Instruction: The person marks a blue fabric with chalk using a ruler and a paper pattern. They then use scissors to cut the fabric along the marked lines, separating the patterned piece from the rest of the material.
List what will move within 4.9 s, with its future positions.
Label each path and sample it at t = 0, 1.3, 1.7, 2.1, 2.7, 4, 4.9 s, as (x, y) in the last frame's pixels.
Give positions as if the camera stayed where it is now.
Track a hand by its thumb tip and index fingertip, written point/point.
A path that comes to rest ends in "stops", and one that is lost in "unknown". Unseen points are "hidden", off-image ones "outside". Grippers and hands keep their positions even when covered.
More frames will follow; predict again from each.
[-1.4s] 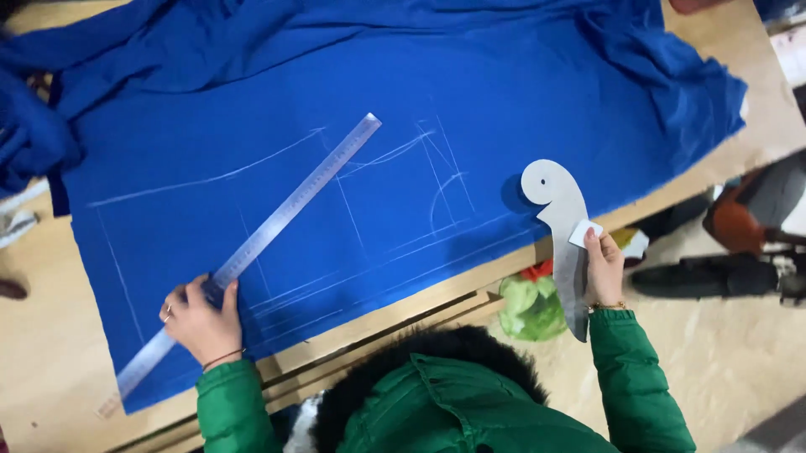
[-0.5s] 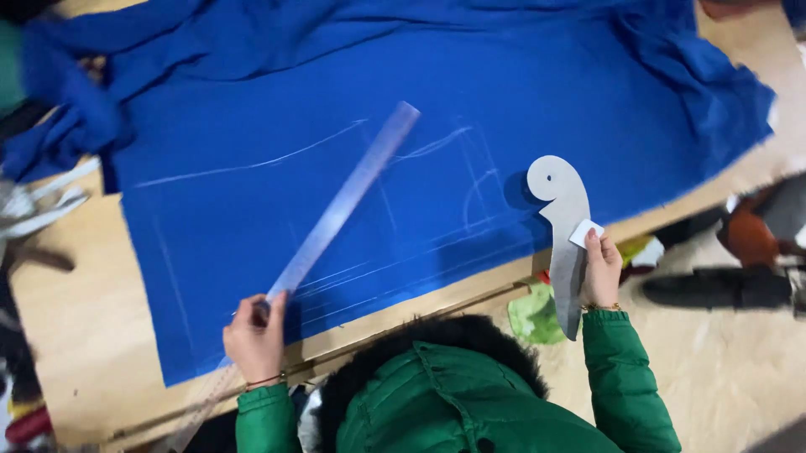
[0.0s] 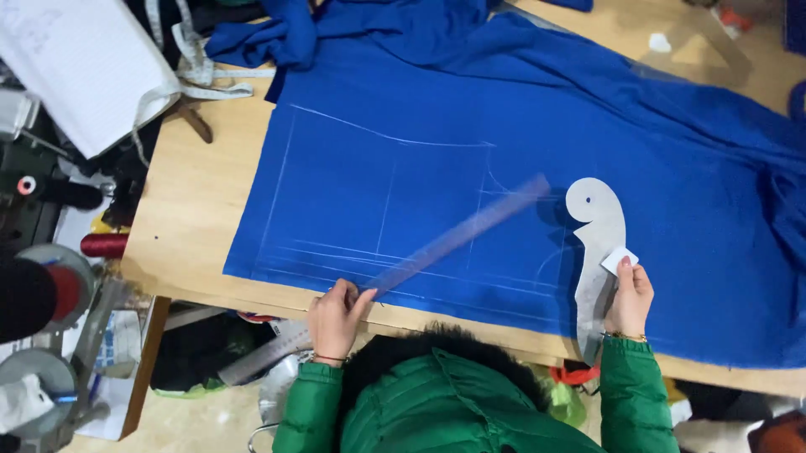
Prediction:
long metal ruler: (388, 279) (249, 192) (233, 201) (234, 206) stops
white French curve template: (600, 255) (636, 215) stops
white square tailor's chalk: (618, 262) (360, 152) (321, 111) (311, 95) (311, 97) (311, 97) (266, 207)
left hand: (375, 292)/(356, 299) (244, 207)/(247, 178) (227, 221)/(231, 190) (232, 218)/(235, 190) (235, 217)/(235, 187) (230, 217)/(231, 188) (235, 222)/(234, 192)
right hand: (628, 259)/(620, 267) (358, 150)/(362, 147) (317, 108)/(325, 95) (308, 94)/(315, 83) (308, 96)/(315, 86) (309, 98)/(315, 87) (271, 209)/(272, 205)

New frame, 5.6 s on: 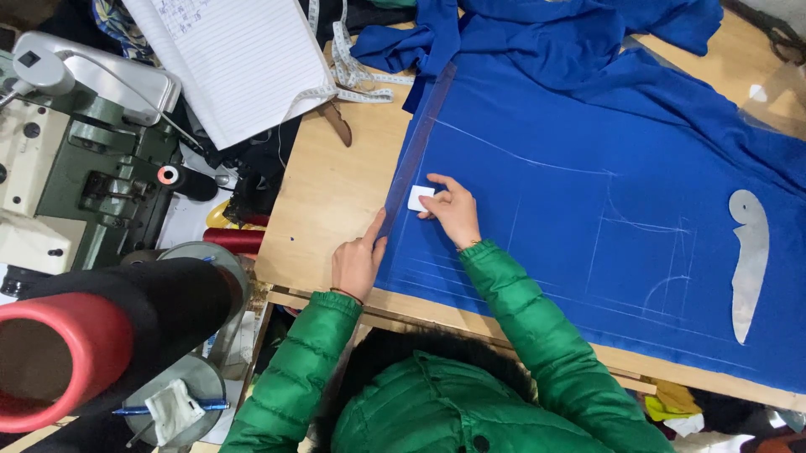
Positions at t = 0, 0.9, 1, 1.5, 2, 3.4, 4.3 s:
long metal ruler: (389, 224) (388, 227) (384, 228) (385, 234) (383, 237) (479, 146) (741, 165)
white square tailor's chalk: (421, 199) (395, 280) (409, 246) (404, 231) (394, 315) (619, 330) (800, 271)
left hand: (383, 240)/(383, 212) (385, 243)/(384, 213) (381, 247)/(379, 218) (380, 254)/(378, 228) (382, 256)/(379, 229) (615, 265)/(607, 252) (580, 320)/(573, 288)
right hand: (419, 200)/(426, 180) (401, 278)/(393, 275) (414, 247)/(409, 232) (405, 232)/(404, 219) (396, 313)/(390, 300) (627, 326)/(619, 325) outside/(803, 277)

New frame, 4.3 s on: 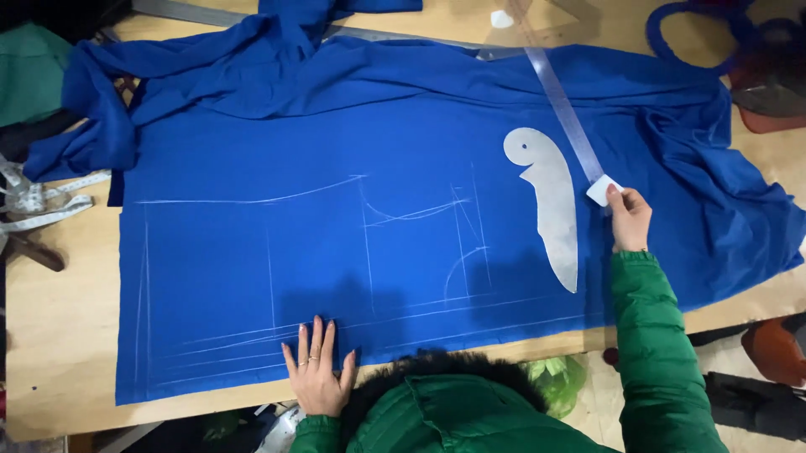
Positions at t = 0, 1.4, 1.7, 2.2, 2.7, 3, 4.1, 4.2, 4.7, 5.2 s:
long metal ruler: (552, 88) (545, 86) (554, 145) stops
white square tailor's chalk: (603, 191) (593, 202) (569, 279) (628, 357) (639, 337) (640, 341) (737, 350) (736, 348) (743, 347) (741, 353)
wooden drawer holding newspapers: hidden hidden hidden (682, 331) (681, 324) (674, 328) (746, 442) stops
left hand: (353, 352)/(332, 322) (350, 354)/(333, 331) (358, 351)/(329, 330) (418, 376)/(392, 358) (521, 449)/(501, 422) (602, 436)/(592, 411) outside/(633, 440) outside/(633, 440) outside/(632, 438) outside/(632, 438)
right hand: (611, 185)/(609, 196) (597, 199)/(594, 204) (572, 276)/(561, 273) (629, 355)/(634, 350) (639, 336)/(640, 328) (641, 339)/(641, 332) (731, 355)/(727, 351) (732, 352)/(731, 349) (749, 345)/(747, 349) (740, 345)/(753, 352)

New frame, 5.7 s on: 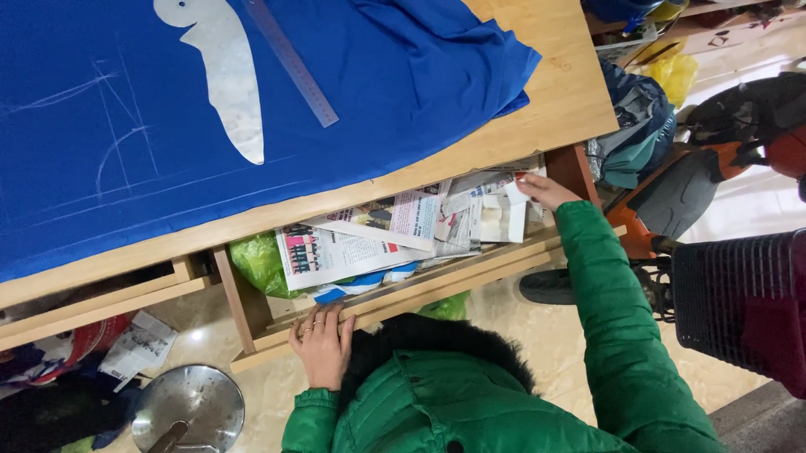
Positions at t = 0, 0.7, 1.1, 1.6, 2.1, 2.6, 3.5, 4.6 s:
wooden drawer holding newspapers: (424, 276) (424, 277) (424, 277) (424, 276) (425, 276) (424, 275) (419, 194) (419, 194)
wooden drawer holding cloth scraps: (88, 308) (88, 308) (88, 308) (88, 308) (88, 308) (88, 308) (88, 308) outside
left hand: (352, 317)/(341, 307) (353, 315)/(341, 308) (351, 315)/(340, 307) (352, 315)/(341, 307) (353, 315)/(341, 306) (367, 337)/(343, 304) (299, 236)/(268, 205) outside/(38, 298)
right hand: (517, 183)/(524, 174) (495, 213)/(505, 212) (497, 197)/(503, 180) (490, 212)/(508, 188) (489, 211)/(504, 183) (473, 208)/(499, 182) (346, 257)/(338, 226) (30, 229)/outside

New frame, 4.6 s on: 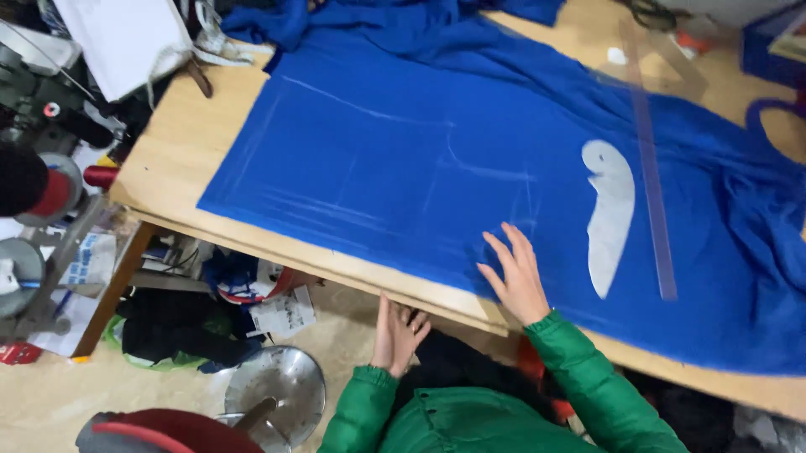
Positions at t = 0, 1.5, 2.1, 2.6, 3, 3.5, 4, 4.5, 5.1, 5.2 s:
large dark tailor's scissors: hidden outside outside outside outside outside outside (268, 113) (420, 307) (444, 330)
left hand: (381, 292)/(403, 291) (175, 155)/(154, 141) (181, 165)/(160, 151) (182, 165)/(160, 149) (181, 165)/(159, 149) (176, 155)/(157, 142) (176, 155)/(158, 141) (178, 147)/(161, 130) (409, 266)/(417, 295) (427, 279)/(432, 307)
right hand: (481, 265)/(484, 234) outside outside outside (332, 2)/outside outside outside (318, 157)/(312, 152) (436, 321)/(411, 315) (449, 360)/(428, 341)

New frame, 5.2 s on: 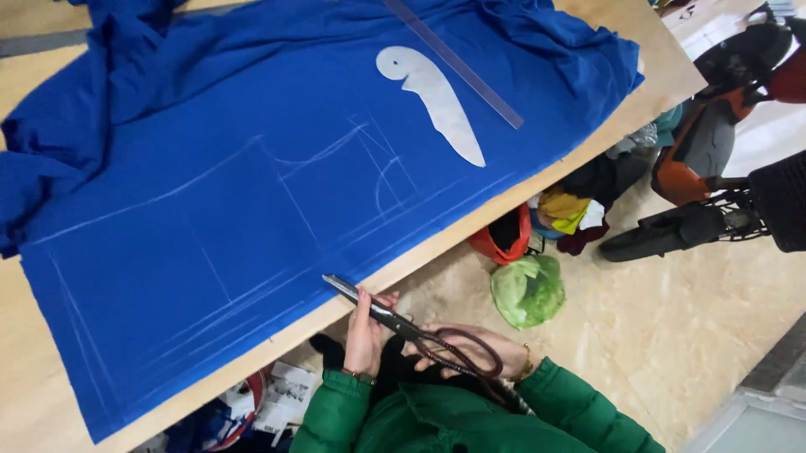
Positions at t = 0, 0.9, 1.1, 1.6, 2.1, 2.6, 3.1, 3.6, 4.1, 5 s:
large dark tailor's scissors: (413, 333) (489, 300) (467, 286) (453, 265) (454, 265) (455, 267) (467, 264) (486, 219) (510, 193) (502, 169)
left hand: (361, 290)/(386, 305) (415, 280)/(416, 248) (415, 279)/(417, 243) (415, 280)/(411, 243) (416, 281)/(409, 244) (415, 281)/(408, 244) (418, 283)/(414, 247) (399, 262)/(403, 256) (420, 252)/(416, 243) (425, 234)/(416, 223)
right hand: (436, 338)/(408, 337) (509, 305)/(473, 308) (478, 288)/(450, 299) (467, 275)/(445, 270) (468, 278)/(447, 278) (461, 274)/(447, 283) (480, 273)/(467, 292) (511, 223)/(510, 250) (530, 182)/(509, 215) (506, 148)/(493, 186)

